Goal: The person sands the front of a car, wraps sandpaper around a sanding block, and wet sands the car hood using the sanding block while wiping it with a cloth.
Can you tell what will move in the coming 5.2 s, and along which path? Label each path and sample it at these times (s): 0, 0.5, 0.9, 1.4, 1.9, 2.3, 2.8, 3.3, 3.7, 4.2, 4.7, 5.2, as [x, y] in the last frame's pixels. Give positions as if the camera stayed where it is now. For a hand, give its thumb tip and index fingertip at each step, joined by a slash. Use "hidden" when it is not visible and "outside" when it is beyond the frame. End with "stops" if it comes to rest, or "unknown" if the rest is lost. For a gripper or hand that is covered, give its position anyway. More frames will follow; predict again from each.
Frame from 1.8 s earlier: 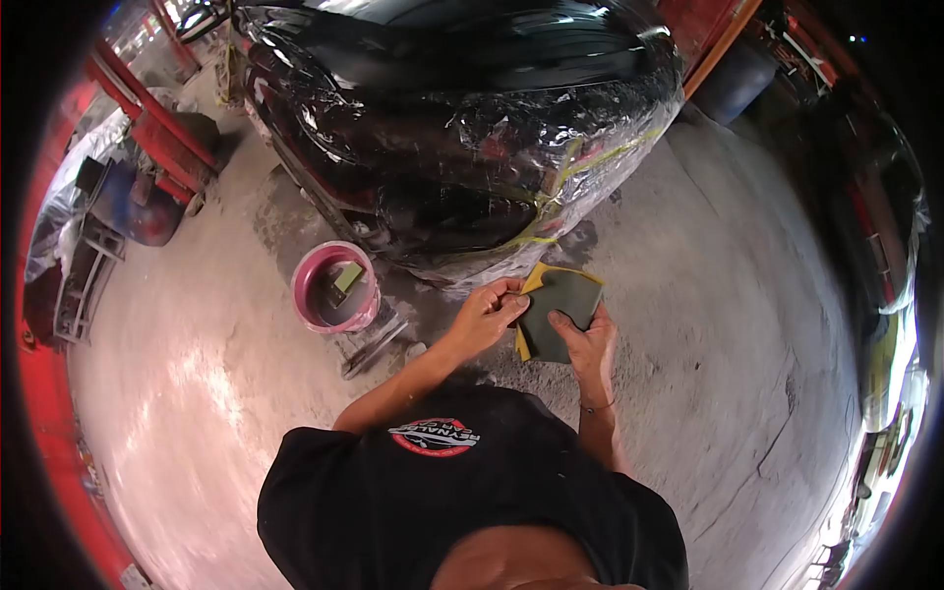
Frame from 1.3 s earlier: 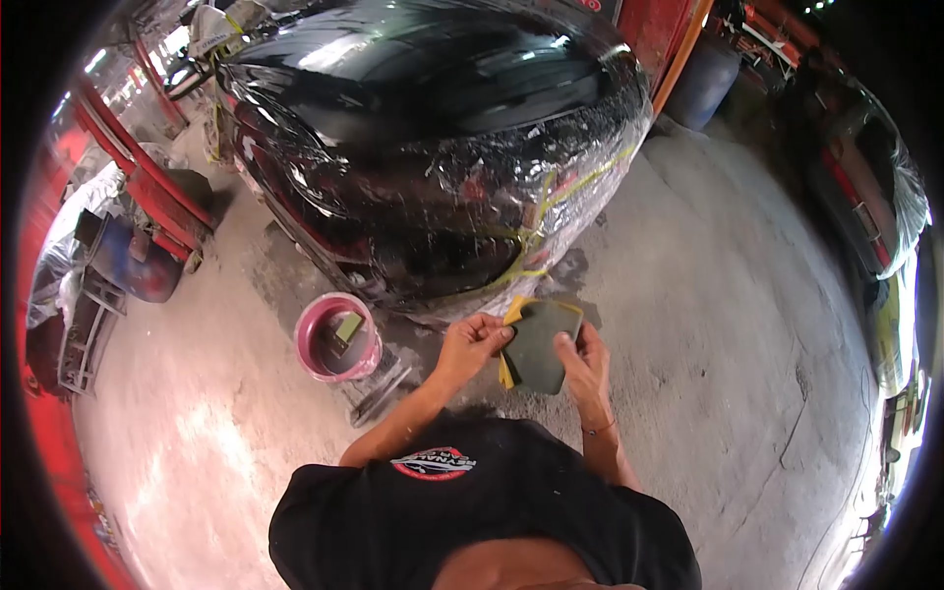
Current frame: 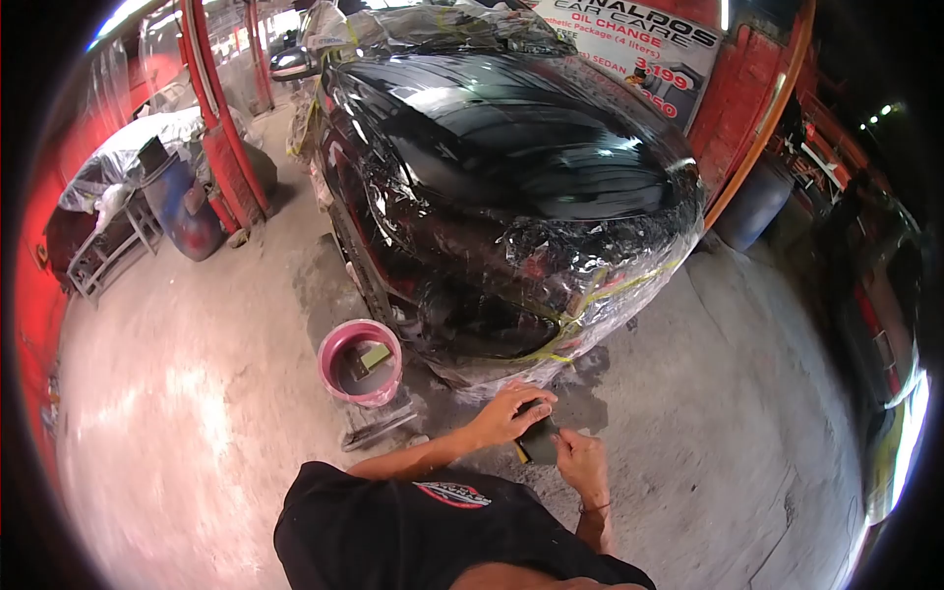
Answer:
grey sandpaper with yellow backing: [537, 437] [533, 421] [535, 444] [551, 413] [549, 435] [540, 439] [540, 443] [556, 424] [555, 426] [548, 421] [553, 434] [548, 436]
left hand: [547, 413]/[551, 403] [532, 380]/[531, 380] [546, 416]/[547, 411] [550, 404]/[541, 386] [560, 399]/[560, 395] [560, 409]/[564, 397] [563, 411]/[565, 402] [552, 391]/[552, 383] [547, 391]/[542, 387] [546, 384]/[533, 367] [553, 401]/[564, 396] [551, 404]/[560, 395]
right hand: [557, 436]/[562, 436] [556, 427]/[559, 428] [542, 428]/[547, 424] [560, 416]/[564, 408] [563, 419]/[584, 387] [571, 411]/[574, 402] [576, 412]/[578, 411] [586, 400]/[588, 398] [596, 400]/[597, 401] [587, 396]/[594, 392] [571, 397]/[579, 397] [560, 403]/[573, 402]

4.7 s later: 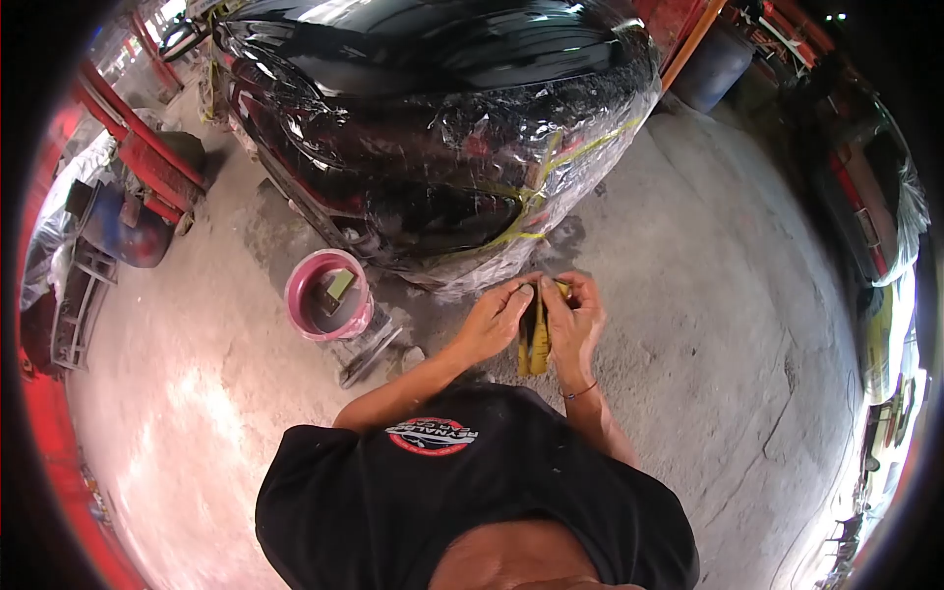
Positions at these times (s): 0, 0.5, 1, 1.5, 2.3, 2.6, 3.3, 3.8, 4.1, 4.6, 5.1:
grey sandpaper with yellow backing: [535, 327] [531, 330] [530, 328] [521, 327] [501, 314] [522, 299] [533, 306] [524, 304] [531, 301] [539, 306] [540, 307]
left hand: [527, 289]/[539, 280] [526, 293]/[535, 280] [522, 302]/[536, 280] [509, 286]/[530, 280] [484, 277]/[492, 272] [489, 323]/[501, 306] [511, 310]/[517, 290] [510, 315]/[499, 273] [516, 312]/[510, 280] [521, 326]/[523, 326] [517, 317]/[522, 302]
right hand: [546, 281]/[556, 280] [535, 290]/[551, 286] [527, 295]/[546, 292] [526, 293]/[546, 285] [526, 315]/[529, 304] [550, 307]/[543, 299] [543, 311]/[540, 298] [542, 309]/[531, 291] [547, 308]/[536, 289] [536, 314]/[539, 295] [537, 311]/[539, 290]

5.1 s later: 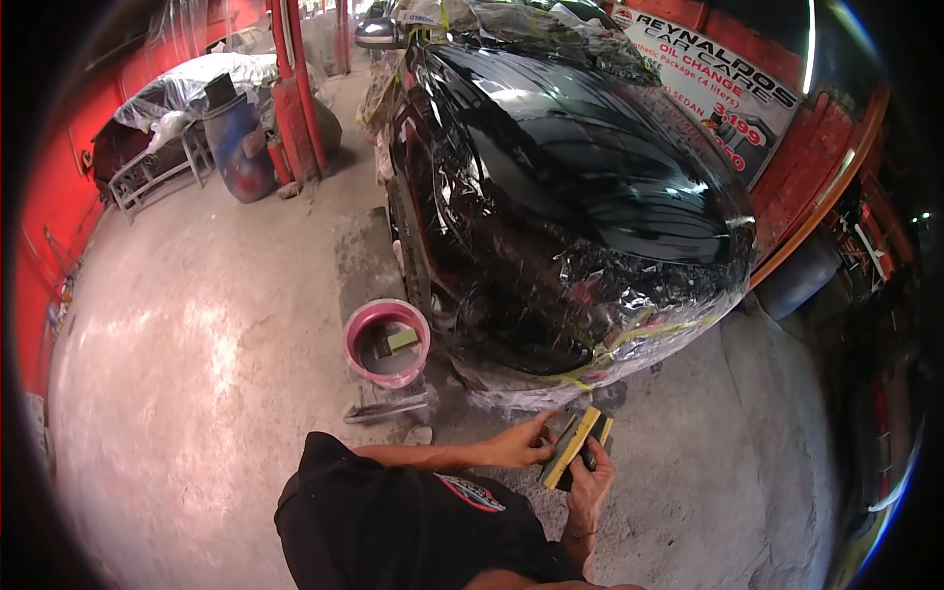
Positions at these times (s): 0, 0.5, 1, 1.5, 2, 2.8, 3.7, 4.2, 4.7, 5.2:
grey sandpaper with yellow backing: [575, 448] [571, 440] [573, 449] [567, 435] [557, 443] [542, 438] [491, 409] [495, 407] [434, 312] [464, 290]
dark sanding block: [382, 347] [382, 347] [382, 347] [382, 347] [382, 347] [382, 347] [382, 347] [382, 342] [383, 310] [396, 300]
left hand: [554, 448]/[563, 438] [559, 445]/[552, 439] [552, 436]/[567, 427] [544, 426]/[563, 406] [546, 442]/[548, 425] [537, 422]/[538, 416] [471, 378]/[473, 376] [386, 338]/[373, 344] [383, 315]/[383, 320] [410, 304]/[410, 294]
right hand: [573, 451]/[581, 435] [564, 450]/[576, 436] [597, 455]/[592, 442] [588, 451]/[592, 436] [594, 448]/[595, 442] [563, 433]/[564, 431] [509, 416]/[509, 418] [503, 397]/[512, 398] [442, 305]/[442, 305] [468, 290]/[474, 287]

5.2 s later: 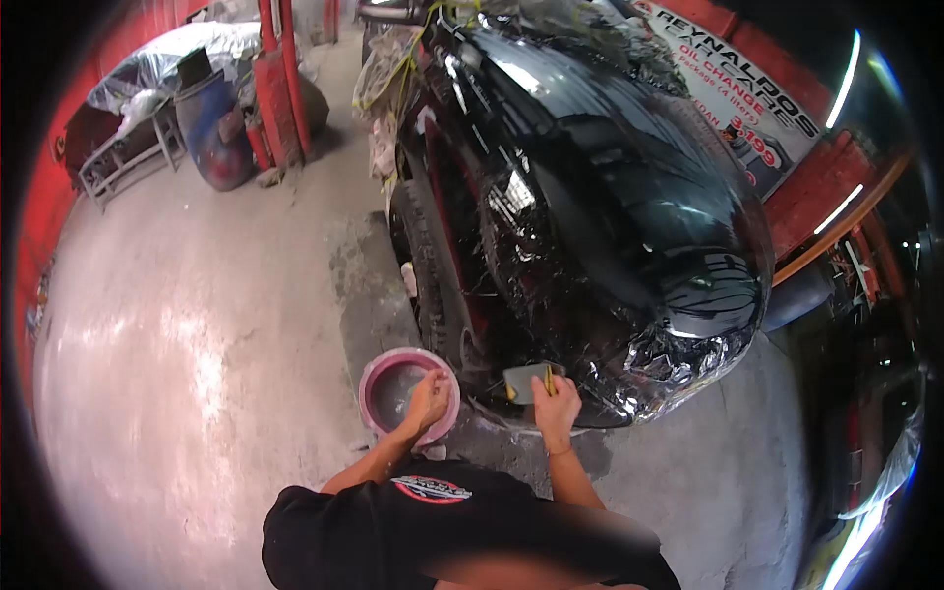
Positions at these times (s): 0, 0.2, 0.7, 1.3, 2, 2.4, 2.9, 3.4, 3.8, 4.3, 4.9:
grey sandpaper with yellow backing: [528, 383] [520, 388] [519, 398] [526, 394] [522, 408] [501, 408] [585, 565] [580, 535] [597, 560] [638, 561] [697, 534]
dark sanding block: [441, 385] [504, 384] [516, 394] [524, 391] [525, 407] [505, 409] [588, 570] [581, 539] [592, 561] [630, 561] [691, 537]
light blue cloth: hidden hidden hidden hidden hidden hidden hidden hidden [396, 390] [600, 395] [771, 294]
left hand: [456, 388]/[452, 370] [496, 387]/[500, 381] [503, 386]/[512, 379] [514, 378]/[532, 369] [516, 400]/[524, 384] [485, 403]/[493, 393] [412, 407]/[407, 401] [413, 423]/[406, 421] [390, 398]/[385, 390] [597, 380]/[601, 389] [770, 309]/[771, 297]
right hand: [533, 385]/[539, 380] [524, 394]/[530, 384] [528, 401]/[542, 372] [531, 401]/[540, 387] [528, 403]/[527, 389] [493, 417]/[499, 402] [570, 565]/[587, 571] [570, 531]/[581, 541] [591, 558]/[595, 564] [643, 553]/[639, 558] [696, 526]/[688, 536]

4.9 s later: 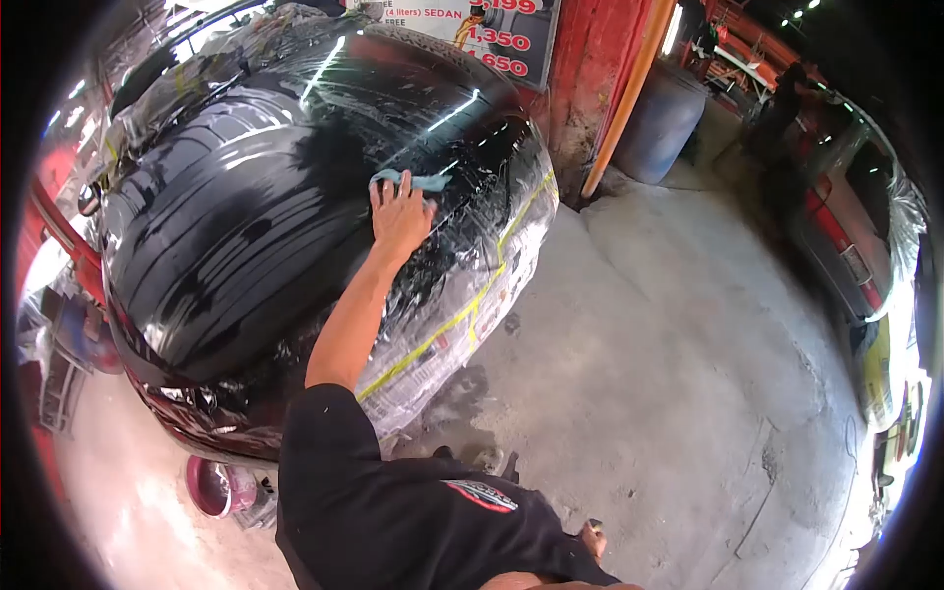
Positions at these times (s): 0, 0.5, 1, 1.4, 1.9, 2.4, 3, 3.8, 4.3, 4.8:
grey sandpaper with yellow backing: [593, 527] [598, 388] [583, 230] [494, 136] [471, 177] [506, 137] [477, 162] [423, 187] [421, 163] [465, 120]
dark sanding block: [593, 527] [598, 388] [583, 230] [494, 136] [471, 177] [506, 137] [477, 162] [423, 187] [421, 163] [465, 120]
light blue cloth: [410, 181] [452, 128] [508, 121] [363, 259] [355, 290] [356, 296] [355, 294] [353, 289] stops
left hand: [428, 203]/[417, 184] [479, 144]/[459, 130] [505, 136]/[507, 130] [371, 275]/[375, 262] [369, 302]/[366, 283] [371, 310]/[366, 290] [369, 307]/[366, 286] [380, 301]/[363, 288] [376, 297]/[364, 286] [375, 295]/[362, 285]
right hand: [581, 521]/[581, 532] [620, 423]/[621, 434] [580, 235]/[582, 226] [485, 144]/[491, 132] [469, 185]/[475, 171] [492, 148]/[498, 155] [473, 164]/[480, 165] [423, 183]/[427, 172] [424, 175]/[425, 157] [458, 131]/[461, 124]

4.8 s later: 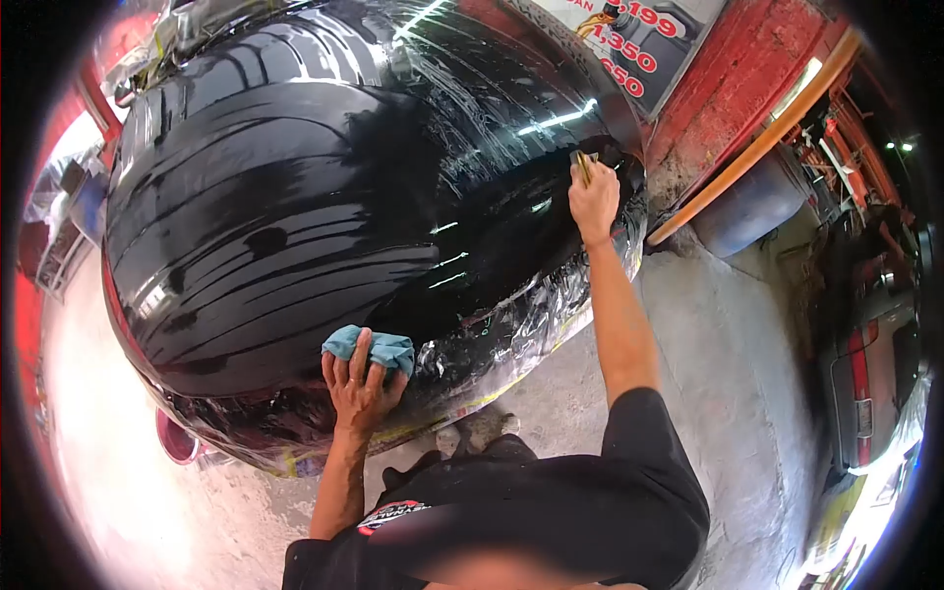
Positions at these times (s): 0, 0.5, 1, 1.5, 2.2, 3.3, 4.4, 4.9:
grey sandpaper with yellow backing: [584, 165] [581, 211] [485, 311] [572, 250] [537, 250] [642, 151] [615, 178] [621, 177]
dark sanding block: [584, 165] [581, 211] [485, 311] [572, 250] [537, 250] [642, 151] [615, 178] [621, 177]
light blue cloth: [369, 350] [368, 350] [370, 348] [369, 348] [365, 351] [513, 135] [546, 108] [548, 109]
left hand: [396, 365]/[384, 356] [397, 369]/[384, 351] [396, 366]/[383, 349] [392, 364]/[380, 355] [395, 363]/[381, 347] [534, 173]/[514, 142] [572, 158]/[547, 115] [573, 147]/[546, 112]
right hand: [571, 176]/[576, 168] [574, 215]/[586, 207] [494, 311]/[505, 287] [546, 261]/[561, 251] [534, 257]/[540, 244] [633, 162]/[637, 152] [619, 175]/[627, 166] [620, 179]/[626, 169]

